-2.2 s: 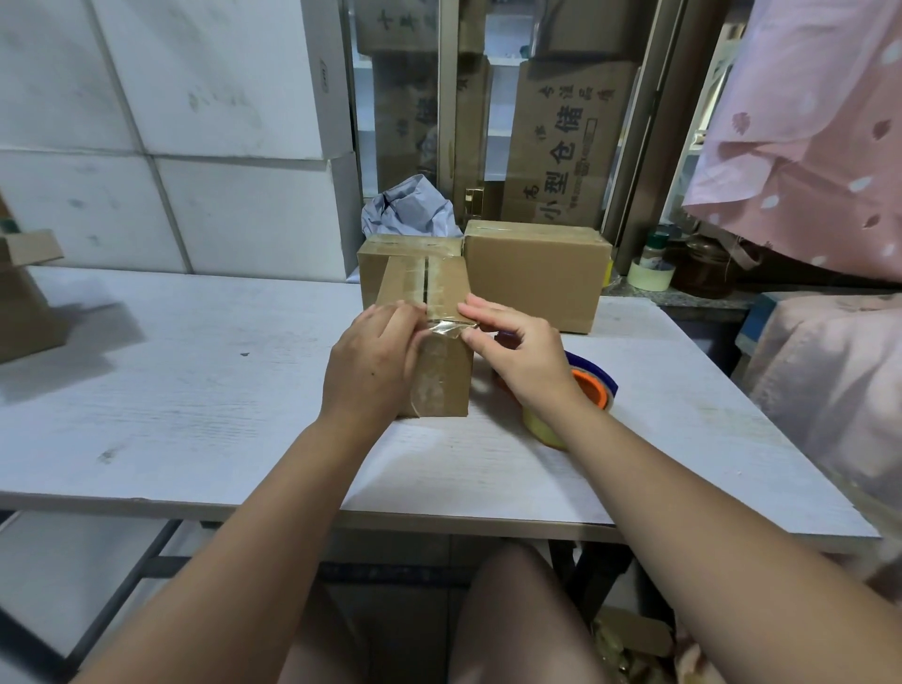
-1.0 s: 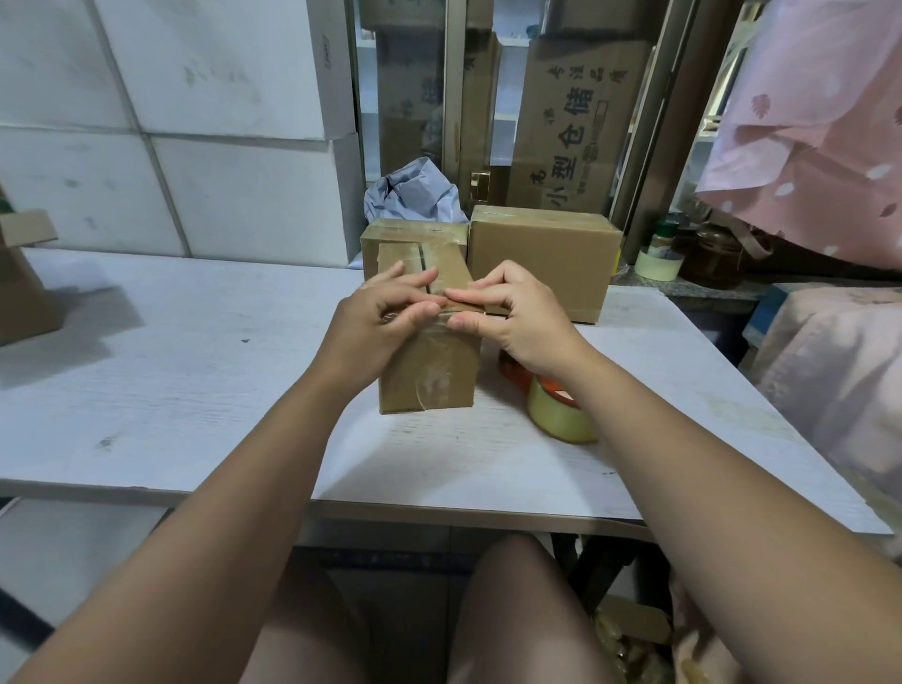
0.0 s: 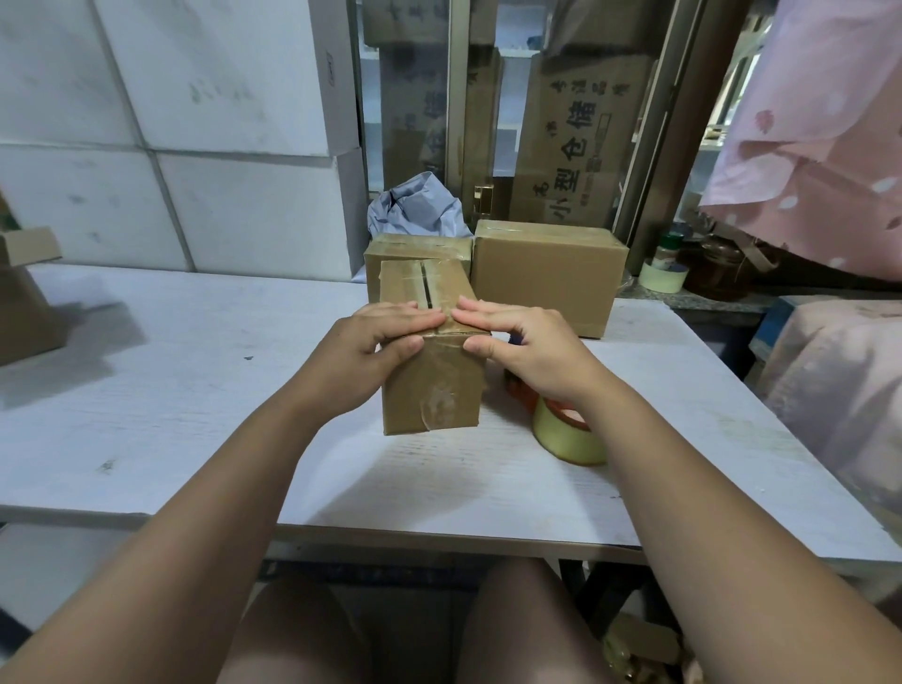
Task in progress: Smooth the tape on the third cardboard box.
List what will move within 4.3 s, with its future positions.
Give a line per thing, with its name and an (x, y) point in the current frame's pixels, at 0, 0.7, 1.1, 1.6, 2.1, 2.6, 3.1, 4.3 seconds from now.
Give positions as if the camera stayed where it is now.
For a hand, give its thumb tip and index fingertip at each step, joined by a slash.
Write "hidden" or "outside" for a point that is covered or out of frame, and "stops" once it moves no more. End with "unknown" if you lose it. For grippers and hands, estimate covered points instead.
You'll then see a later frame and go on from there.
taped brown cardboard box: (430, 353) (431, 352) (431, 354) (390, 375) (347, 357) (251, 229) (269, 224) (304, 251)
left hand: (421, 338)/(438, 301) (424, 342)/(443, 305) (433, 327)/(449, 310) (319, 293)/(325, 306) (252, 301)/(256, 281) (174, 200)/(168, 186) (212, 209)/(204, 191) (259, 250)/(243, 227)
right hand: (462, 342)/(449, 307) (468, 337)/(447, 312) (467, 330)/(447, 311) (434, 328)/(444, 316) (391, 356)/(404, 306) (323, 234)/(320, 209) (327, 220)/(332, 199) (354, 249)/(362, 230)

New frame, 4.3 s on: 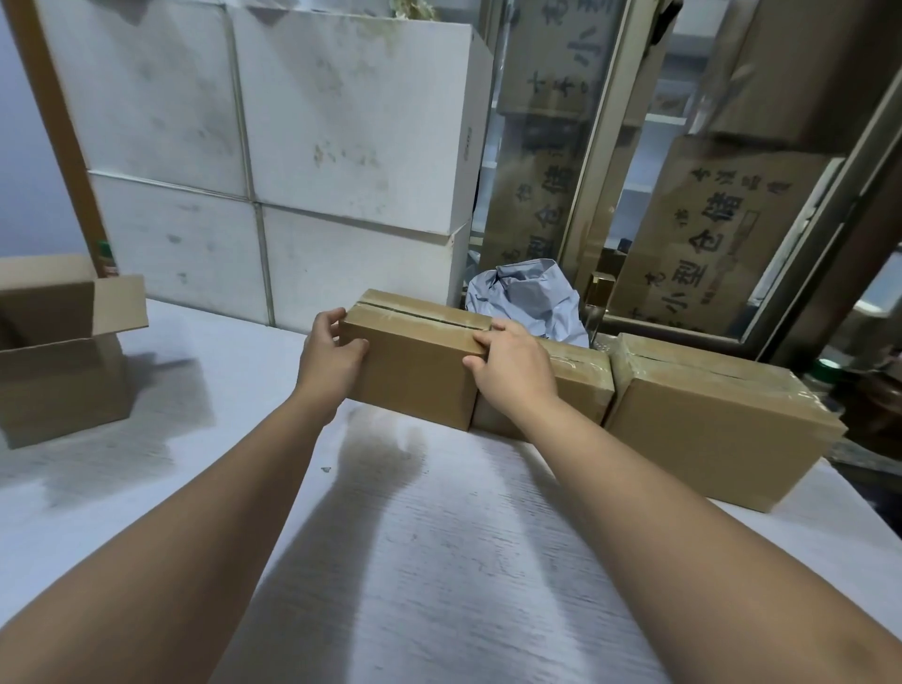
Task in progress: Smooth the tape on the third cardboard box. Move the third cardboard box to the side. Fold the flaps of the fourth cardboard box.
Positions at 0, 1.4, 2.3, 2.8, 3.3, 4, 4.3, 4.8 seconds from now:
brown cardboard box with flaps: (59, 353) (116, 357) (515, 517) (520, 525) (528, 536) (536, 549) (528, 535) (512, 519)
left hand: (357, 336)/(343, 305) (190, 358)/(206, 348) (525, 377)/(511, 354) (416, 431)/(401, 389) (552, 532)/(519, 482) (534, 535)/(532, 516) (505, 456)/(472, 398) (480, 461)/(457, 416)
right hand: (467, 352)/(476, 326) (342, 389)/(329, 370) (627, 391)/(582, 434) (655, 394)/(624, 426) (565, 469)/(557, 464) (633, 439)/(595, 506) (606, 455)/(578, 468) (578, 484)/(594, 418)

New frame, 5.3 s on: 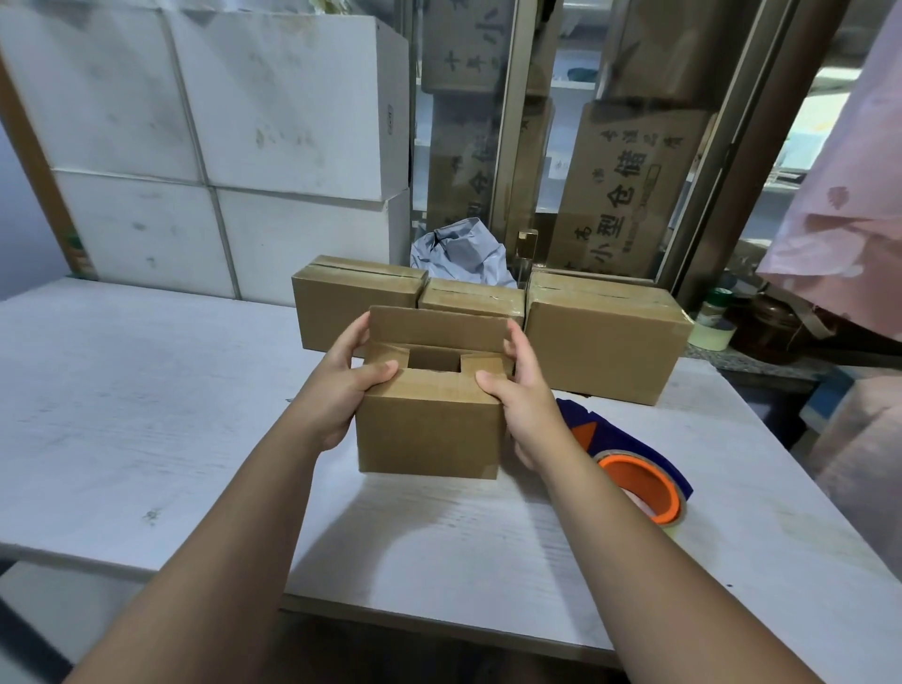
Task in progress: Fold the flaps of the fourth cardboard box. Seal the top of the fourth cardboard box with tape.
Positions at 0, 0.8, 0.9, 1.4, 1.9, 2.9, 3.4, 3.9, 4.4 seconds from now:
blue and orange tape dispenser: (630, 468) (630, 468) (630, 468) (622, 481) (582, 421) (457, 300) (453, 303) (444, 305) (429, 308)
left hand: (395, 362)/(377, 311) (481, 373)/(462, 348) (481, 372)/(463, 351) (479, 374)/(461, 352) (451, 360)/(453, 347) (456, 295)/(435, 287) (393, 308)/(408, 307) (365, 310)/(381, 319) (343, 327)/(363, 341)
right hand: (471, 373)/(497, 316) (488, 359)/(465, 354) (530, 347)/(506, 328) (617, 449)/(587, 429) (589, 433)/(582, 424) (495, 317)/(482, 254) (495, 318)/(483, 254) (485, 321)/(467, 248) (471, 320)/(447, 258)

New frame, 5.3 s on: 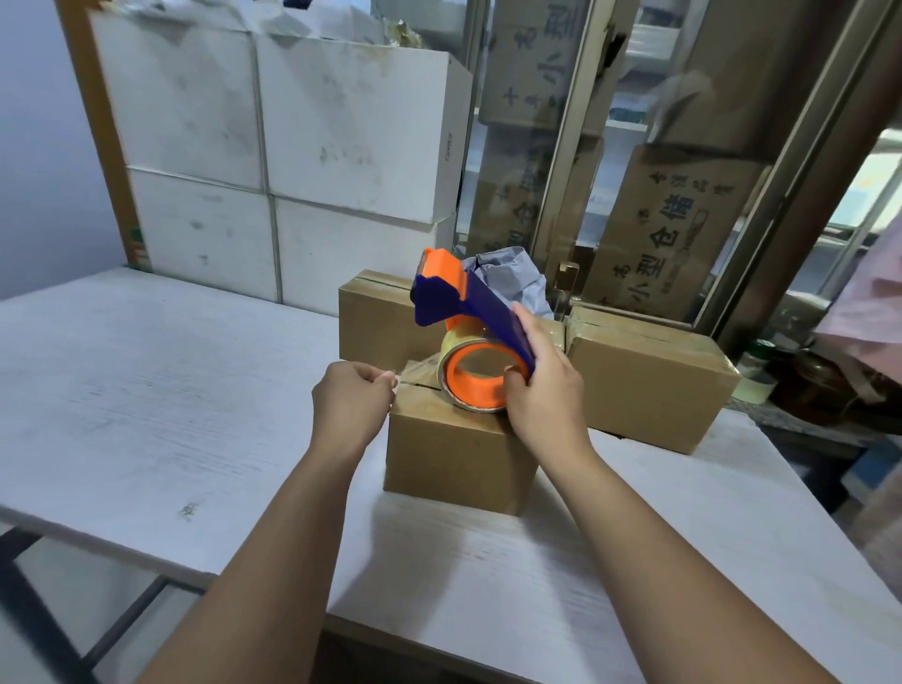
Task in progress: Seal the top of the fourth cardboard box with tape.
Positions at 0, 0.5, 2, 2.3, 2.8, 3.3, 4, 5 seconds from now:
brown cardboard box with flaps: (459, 446) (459, 446) (467, 448) (476, 448) stops
blue and orange tape dispenser: (474, 334) (473, 334) (468, 338) (483, 348) (502, 338) (522, 357) (536, 351) (575, 355)
left hand: (383, 371)/(395, 387) (390, 372)/(396, 398) (484, 387)/(423, 326) (482, 382)/(445, 341) (482, 385)/(442, 342) (489, 390)/(452, 357) (476, 391)/(447, 348) (504, 405)/(457, 350)
right hand: (515, 371)/(513, 300) (512, 373)/(513, 300) (510, 356)/(501, 305) (535, 357)/(509, 303) (539, 379)/(527, 338) (589, 371)/(558, 333) (590, 386)/(569, 330) (599, 387)/(603, 351)

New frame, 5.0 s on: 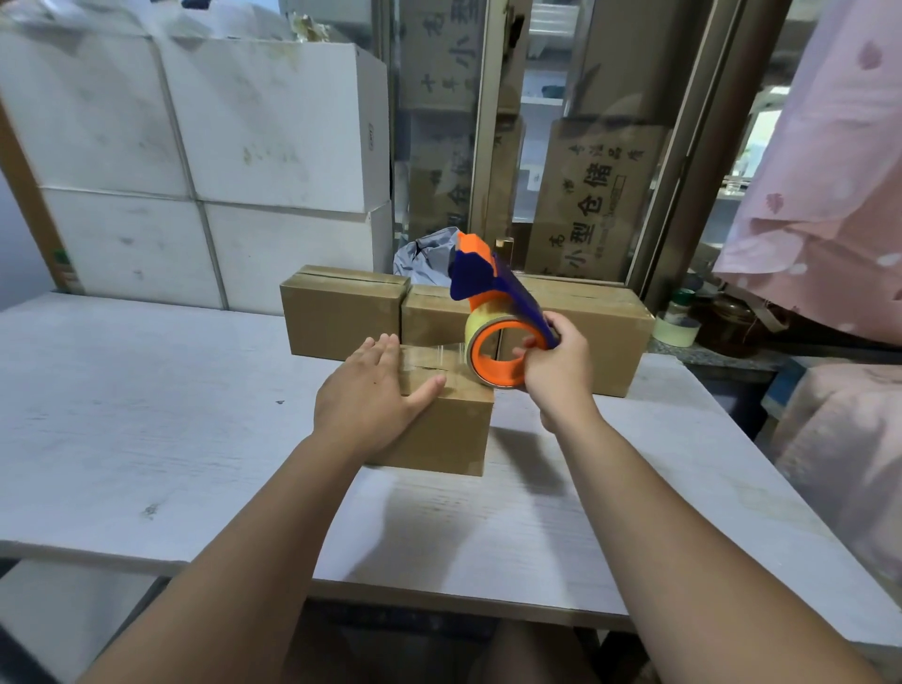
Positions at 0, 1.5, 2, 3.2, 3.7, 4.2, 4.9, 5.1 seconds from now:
brown cardboard box with flaps: (423, 412) (418, 415) (399, 406) (399, 407) (401, 409) (402, 409) (402, 413) (393, 406)
blue and orange tape dispenser: (500, 316) (524, 385) (497, 378) (524, 375) (538, 394) (548, 407) (551, 391) (544, 381)
left hand: (441, 369)/(395, 326) (463, 361)/(430, 352) (463, 356)/(452, 340) (467, 352)/(451, 337) (465, 352)/(454, 346) (466, 352)/(453, 348) (507, 411)/(499, 337) (493, 421)/(479, 360)
right hand: (526, 342)/(524, 308) (534, 419)/(540, 388) (500, 398)/(546, 303) (537, 400)/(540, 349) (570, 403)/(547, 373) (575, 422)/(558, 387) (559, 373)/(528, 351) (546, 364)/(521, 343)

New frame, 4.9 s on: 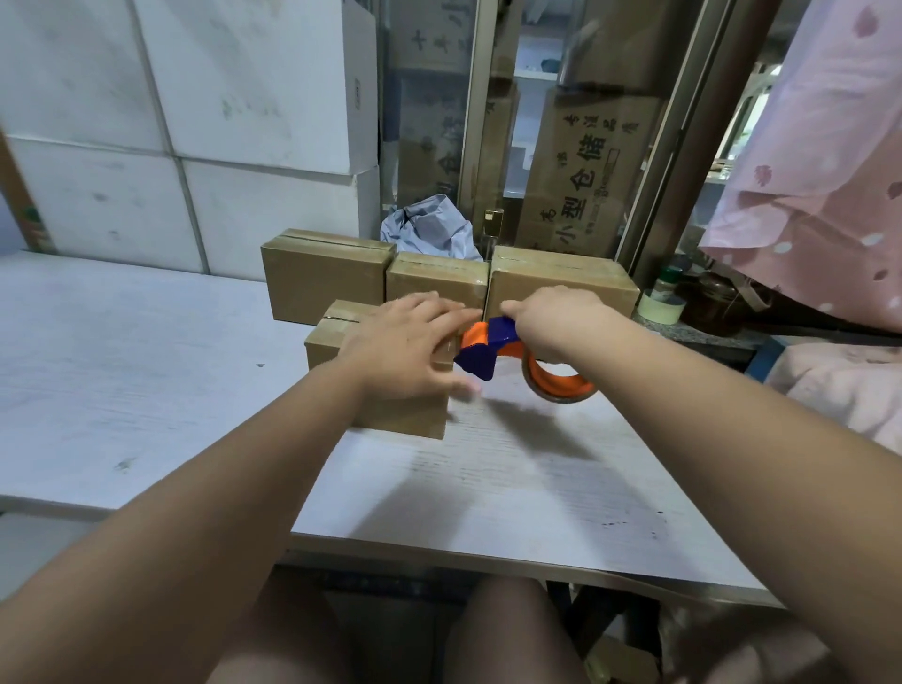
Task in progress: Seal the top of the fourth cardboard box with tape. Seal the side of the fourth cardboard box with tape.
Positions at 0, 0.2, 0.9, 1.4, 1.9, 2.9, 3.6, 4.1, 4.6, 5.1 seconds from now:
brown cardboard box with flaps: (381, 372) (373, 367) (376, 359) (373, 359) (382, 362) (381, 362) (438, 349) (452, 364) stops
blue and orange tape dispenser: (533, 357) (525, 347) (518, 341) (518, 356) (545, 401) (576, 406) (553, 374) (530, 303) (514, 296) (527, 282)
left hand: (486, 372)/(482, 301) (474, 386)/(461, 325) (474, 343)/(456, 338) (488, 372)/(450, 363) (479, 401)/(452, 353) (454, 327)/(452, 315) (459, 342)/(460, 340) (551, 288)/(503, 262) (427, 273)/(434, 275) (419, 275)/(427, 291)
right hand: (540, 339)/(512, 317) (528, 329)/(504, 309) (513, 321)/(513, 303) (509, 327)/(513, 324) (577, 391)/(554, 391) (569, 417)/(551, 431) (542, 385)/(523, 382) (531, 311)/(532, 262) (529, 329)/(545, 261) (540, 325)/(559, 253)

